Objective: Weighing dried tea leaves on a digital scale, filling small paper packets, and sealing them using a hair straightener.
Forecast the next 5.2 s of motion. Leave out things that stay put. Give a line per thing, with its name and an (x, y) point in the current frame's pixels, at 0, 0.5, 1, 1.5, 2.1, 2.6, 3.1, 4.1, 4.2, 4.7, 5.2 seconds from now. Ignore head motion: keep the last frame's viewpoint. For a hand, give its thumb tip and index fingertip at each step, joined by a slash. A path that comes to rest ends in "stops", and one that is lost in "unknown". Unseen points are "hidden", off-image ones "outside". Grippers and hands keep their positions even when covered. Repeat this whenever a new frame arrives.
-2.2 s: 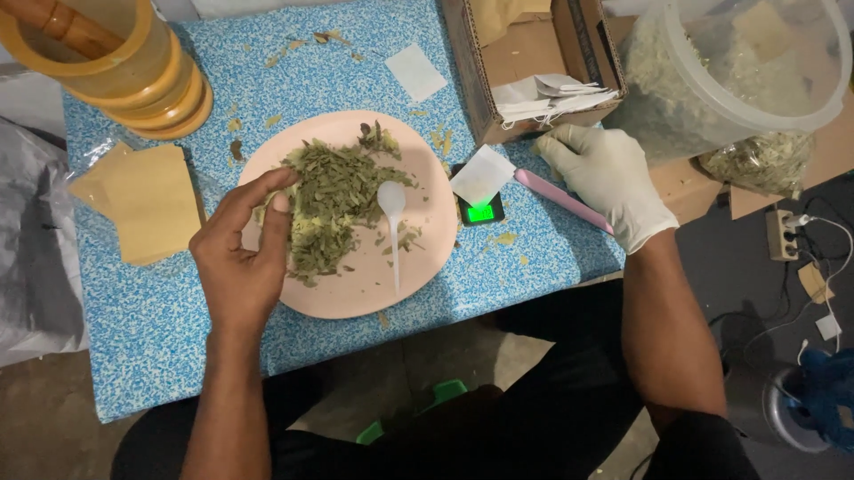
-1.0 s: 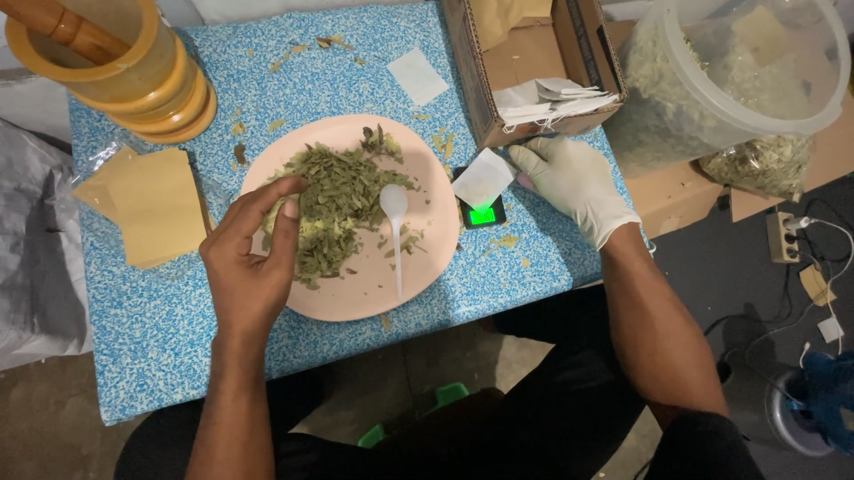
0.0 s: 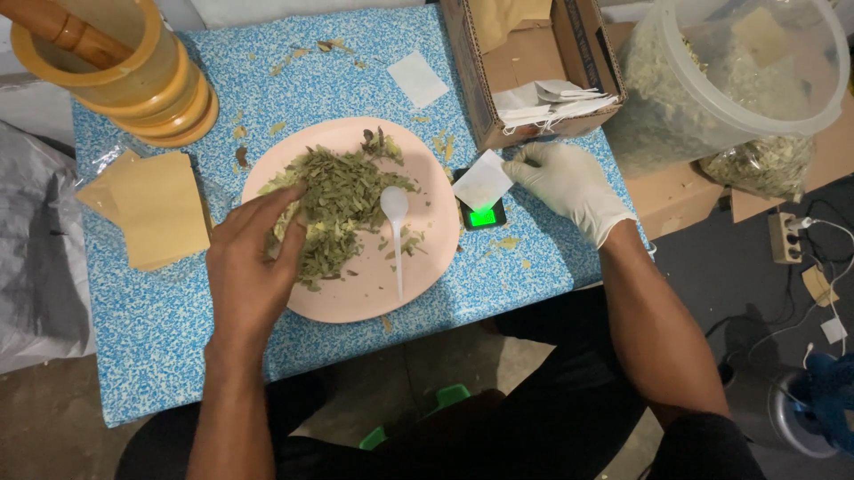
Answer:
right hand: (504, 166)/(513, 176) (514, 148)/(516, 161) (527, 143)/(531, 163) (528, 143)/(528, 163) (530, 141)/(530, 162) (530, 160)/(538, 168) (520, 179)/(533, 176) (527, 157)/(522, 159) (527, 155)/(523, 155) (539, 145)/(531, 153) (517, 157)/(516, 164)

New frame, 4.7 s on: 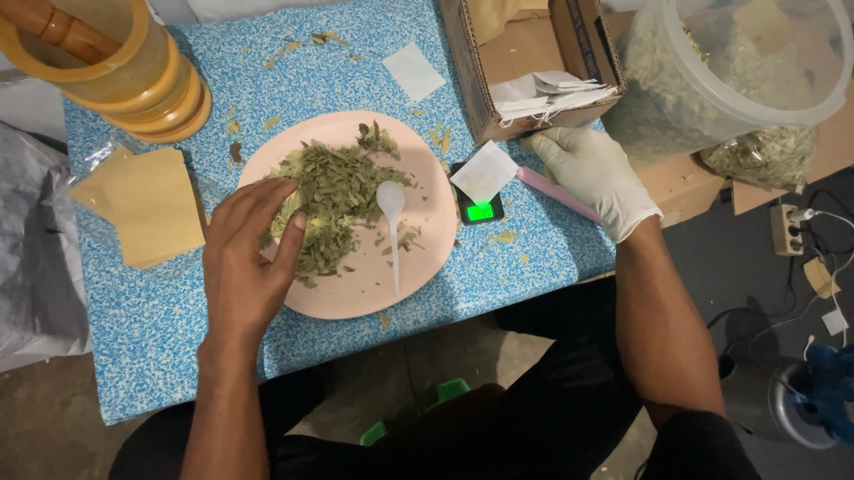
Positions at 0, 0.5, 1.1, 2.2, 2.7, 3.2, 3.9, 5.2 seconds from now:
white paper tea packet: (484, 173) (484, 173) (481, 173) (388, 218) (340, 194) (330, 190) (347, 201) (372, 224)
pink hair straightener: (563, 196) (563, 196) (563, 196) (563, 196) (563, 196) (552, 189) (464, 217) (336, 194)
left hand: (300, 217)/(294, 184) (300, 216)/(294, 182) (304, 215)/(299, 180) (380, 240)/(384, 202) (326, 216)/(331, 192) (330, 225)/(311, 173) (337, 226)/(326, 177) (356, 224)/(349, 233)
right hand: (538, 137)/(530, 146) (516, 150)/(514, 157) (509, 166)/(510, 166) (414, 200)/(406, 188) (542, 145)/(541, 135) (552, 204)/(580, 163) (517, 212)/(500, 164) (375, 222)/(383, 182)

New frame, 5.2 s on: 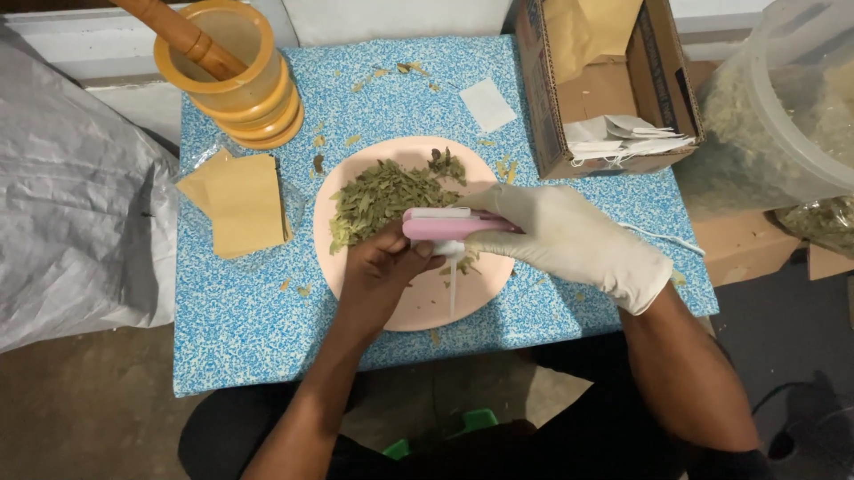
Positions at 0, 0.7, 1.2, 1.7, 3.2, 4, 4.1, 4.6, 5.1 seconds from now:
white paper tea packet: (443, 245) (438, 247) (433, 240) (435, 242) (428, 234) (435, 206) stops
pink hair straightener: (462, 223) (462, 225) (456, 225) (453, 224) (455, 211) (462, 182) (464, 179) stops
left hand: (429, 244)/(421, 251) (437, 252)/(432, 209) (424, 240)/(419, 203) (424, 239)/(416, 203) (406, 228)/(406, 210) (414, 203)/(422, 189) (411, 191)/(427, 173) (399, 195)/(411, 178) (407, 193)/(414, 181)
right hand: (452, 245)/(458, 208) (455, 248)/(460, 209) (456, 243)/(458, 205) (445, 245)/(449, 203) (456, 226)/(455, 191) (470, 204)/(466, 190) (471, 202)/(466, 190) (472, 197)/(470, 186) (472, 198)/(466, 180)

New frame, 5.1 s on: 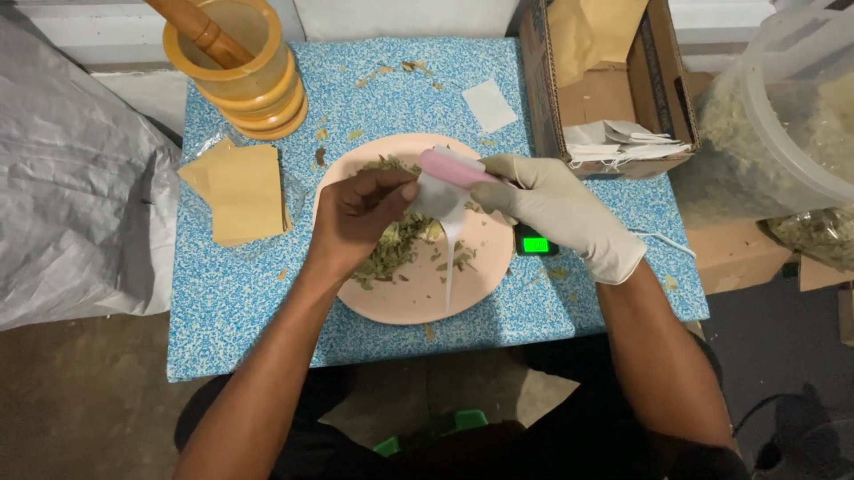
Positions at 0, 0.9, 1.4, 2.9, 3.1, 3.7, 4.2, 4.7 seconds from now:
white paper tea packet: (436, 196) (435, 203) (433, 205) (432, 209) (432, 211) (428, 188) (420, 183) (419, 183)
pink hair straightener: (466, 172) (460, 176) (458, 177) (457, 185) (458, 187) (559, 194) (604, 212) (609, 225)
left hand: (408, 188)/(415, 177) (408, 191)/(417, 179) (408, 194)/(417, 180) (410, 195)/(418, 186) (411, 195)/(419, 189) (402, 191)/(404, 178) (389, 190)/(394, 173) (392, 193)/(394, 174)
right hand: (471, 194)/(467, 177) (460, 201)/(462, 183) (460, 203)/(462, 182) (461, 207)/(459, 184) (462, 209)/(459, 186) (557, 216)/(551, 171) (602, 231)/(612, 193) (598, 242)/(619, 217)

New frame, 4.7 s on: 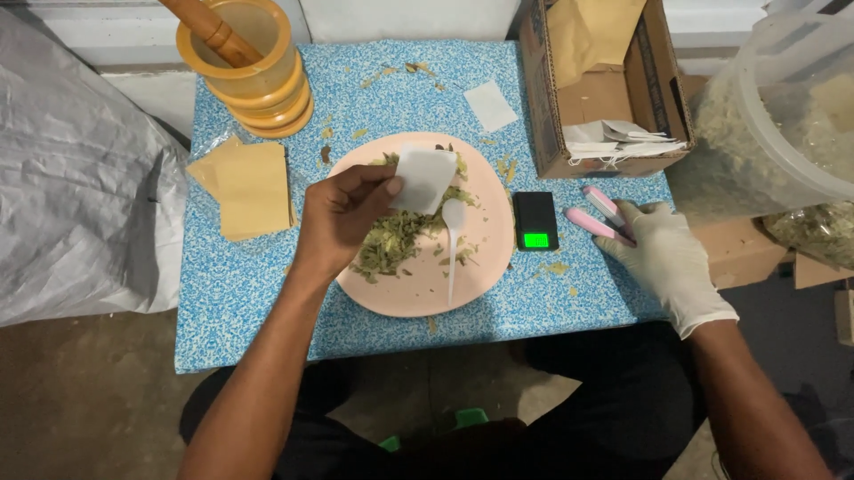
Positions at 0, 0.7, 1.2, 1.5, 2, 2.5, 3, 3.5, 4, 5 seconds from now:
white paper tea packet: (423, 180) (435, 189) (434, 195) (431, 196) (547, 109) (585, 118) (577, 132) hidden hidden hidden
left hand: (396, 190)/(398, 171) (405, 196)/(410, 182) (407, 204)/(414, 190) (402, 201)/(411, 186) (395, 190)/(407, 175) (379, 183)/(391, 173) (360, 175)/(373, 168) (352, 170)/(365, 164) (351, 175)/(363, 169) (347, 177)/(364, 165)
right hand: (597, 240)/(617, 216) (574, 220)/(563, 170) (444, 198)/(439, 164) (444, 185)/(444, 170) (574, 106)/(566, 99) (611, 100)/(603, 95) (593, 135)/(589, 136) (587, 104)/(622, 145) (589, 78)/(575, 97) (497, 123)/(501, 134)

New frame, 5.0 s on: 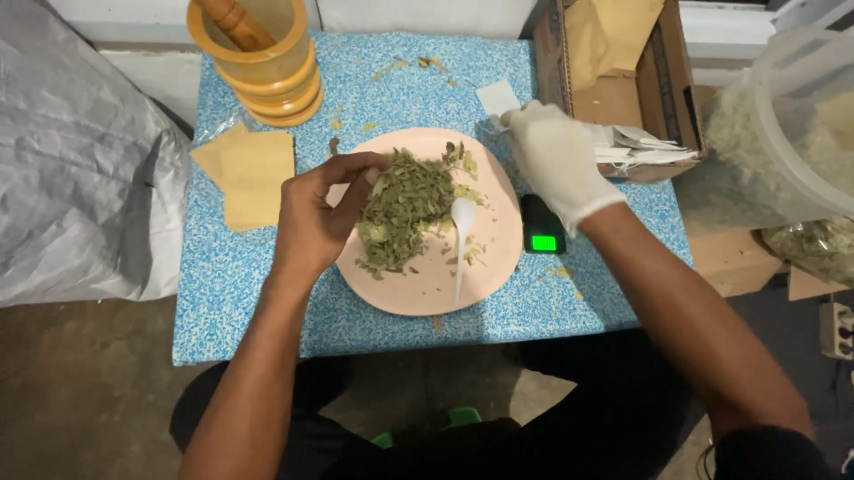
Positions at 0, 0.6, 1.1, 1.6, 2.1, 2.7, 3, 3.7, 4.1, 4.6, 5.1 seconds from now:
white paper tea packet: (498, 100) (502, 98) (472, 132) (423, 224) (427, 218) (426, 211) (418, 206) (361, 187) (348, 188) (343, 180) (332, 182)
white plastic spoon: (462, 236) (462, 236) (462, 236) (462, 236) (462, 236) (462, 236) (462, 236) (462, 236) (458, 231) (458, 240) (438, 255)
left hand: (368, 170)/(387, 158) (380, 176)/(387, 160) (405, 188)/(403, 151) (435, 221)/(428, 202) (424, 203)/(419, 195) (415, 192)/(424, 184) (446, 229)/(429, 180) (399, 204)/(382, 163) (392, 196)/(375, 158) (384, 187)/(370, 146) (375, 189)/(361, 144)
right hand: (514, 123)/(517, 134) (536, 102)/(522, 113) (497, 125)/(494, 140) (447, 213)/(440, 208) (474, 181)/(454, 175) (449, 231)/(441, 200) (445, 209)/(441, 194) (487, 231)/(459, 226) (481, 233)/(465, 250) (481, 240)/(478, 227) (454, 242)/(449, 253)

